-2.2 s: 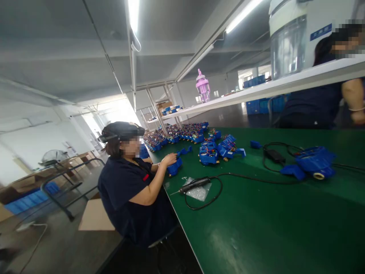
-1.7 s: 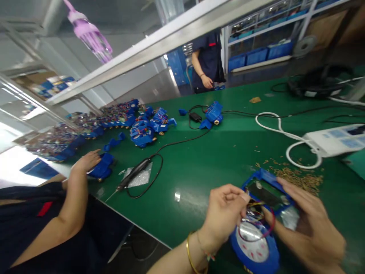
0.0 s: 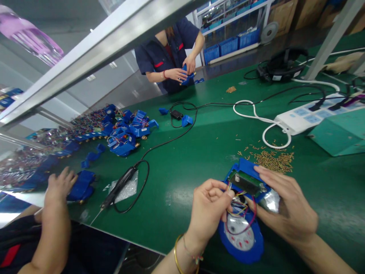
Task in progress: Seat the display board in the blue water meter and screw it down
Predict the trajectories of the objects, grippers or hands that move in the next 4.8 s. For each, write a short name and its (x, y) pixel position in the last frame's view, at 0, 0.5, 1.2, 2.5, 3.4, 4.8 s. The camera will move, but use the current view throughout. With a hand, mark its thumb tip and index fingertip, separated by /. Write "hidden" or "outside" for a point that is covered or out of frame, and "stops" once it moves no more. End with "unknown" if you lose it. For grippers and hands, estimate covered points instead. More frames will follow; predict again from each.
left hand: (237, 189)/(228, 192) (236, 188)/(227, 190) (236, 189)/(231, 193) (238, 192)/(234, 199) (235, 192)/(228, 194) (236, 192)/(228, 194)

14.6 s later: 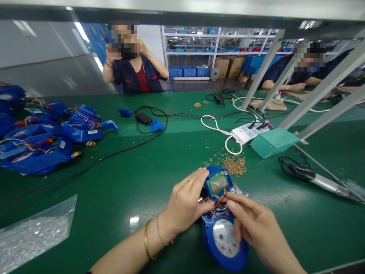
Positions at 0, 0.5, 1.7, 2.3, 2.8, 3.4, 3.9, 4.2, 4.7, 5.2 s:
right hand: (227, 200)/(220, 196) (224, 194)/(222, 200) (228, 193)/(222, 204) (228, 192)/(222, 205) (227, 192)/(222, 205) (226, 195)/(224, 206) stops

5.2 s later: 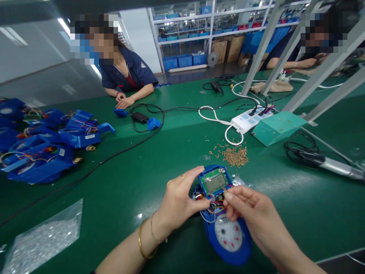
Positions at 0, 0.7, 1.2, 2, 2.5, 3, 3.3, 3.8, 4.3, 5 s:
green LCD display board in blue frame: (215, 181) (216, 181) (215, 181) (217, 181) (216, 182) (216, 188) (218, 190) (218, 189) (217, 194) (220, 194)
left hand: (208, 198)/(205, 170) (212, 197)/(207, 171) (212, 197)/(207, 171) (213, 197)/(207, 172) (213, 200)/(208, 174) (213, 208)/(212, 176) (225, 212)/(216, 178) (236, 212)/(217, 178) (236, 211)/(216, 179) (236, 209)/(220, 180)
right hand: (223, 192)/(224, 203) (222, 194)/(223, 202) (225, 194)/(223, 199) (221, 194)/(220, 200) (219, 196)/(220, 188) (222, 204)/(218, 194) (222, 206)/(219, 195) (222, 208)/(219, 196) (239, 210)/(239, 208) (242, 193)/(249, 200)

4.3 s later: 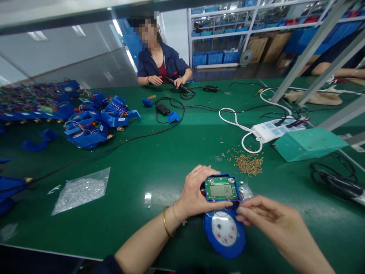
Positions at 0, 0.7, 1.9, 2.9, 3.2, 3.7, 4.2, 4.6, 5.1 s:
green LCD display board in blue frame: (221, 190) (224, 190) (222, 188) (227, 194) (223, 195) (222, 193) (222, 194) (221, 198) (223, 198)
left hand: (235, 209)/(223, 177) (236, 208)/(226, 178) (234, 208)/(222, 177) (233, 208)/(226, 183) (231, 206)/(222, 184) (228, 204)/(221, 183) (231, 204)/(222, 186) (222, 201)/(221, 188) (225, 204)/(221, 189)
right hand: (239, 208)/(239, 208) (245, 194)/(251, 203) (232, 186)/(234, 196) (230, 191)/(235, 205) (237, 203)/(226, 205) (227, 214)/(225, 201) (231, 192)/(232, 202) (232, 194)/(232, 204) (234, 245)/(217, 235)

